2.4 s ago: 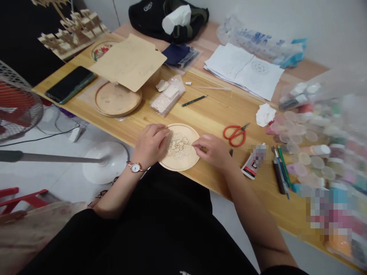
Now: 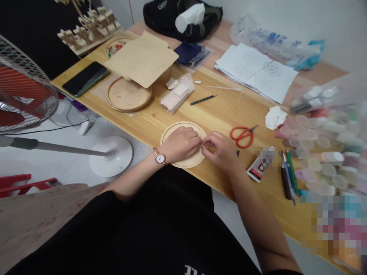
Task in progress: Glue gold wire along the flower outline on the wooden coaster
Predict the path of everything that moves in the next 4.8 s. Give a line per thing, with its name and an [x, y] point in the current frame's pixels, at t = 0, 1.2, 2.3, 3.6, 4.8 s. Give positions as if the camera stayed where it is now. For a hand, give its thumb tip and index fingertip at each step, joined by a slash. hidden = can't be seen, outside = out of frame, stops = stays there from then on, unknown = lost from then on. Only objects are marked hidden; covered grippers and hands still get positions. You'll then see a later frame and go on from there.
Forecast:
thin gold wire: [202, 143] [203, 145] [203, 142] [217, 107] [219, 109]
left hand: [201, 144]/[196, 145] [181, 126]/[183, 124] [181, 124]/[186, 125] [221, 106]/[221, 110] [218, 111]/[217, 110]
right hand: [204, 145]/[203, 146] [205, 144]/[205, 146] [207, 145]/[206, 145] [219, 102]/[218, 104] [216, 109]/[219, 108]

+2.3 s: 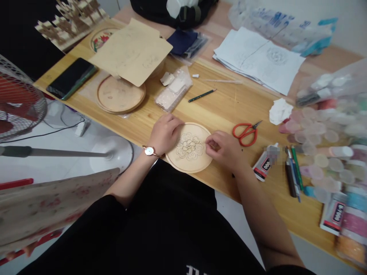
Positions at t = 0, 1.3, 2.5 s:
thin gold wire: [204, 143] [218, 103] [221, 106]
left hand: [180, 124]/[185, 125] [222, 103]/[222, 106] [219, 108]/[218, 107]
right hand: [208, 145]/[207, 146] [220, 98]/[219, 100] [217, 106]/[220, 105]

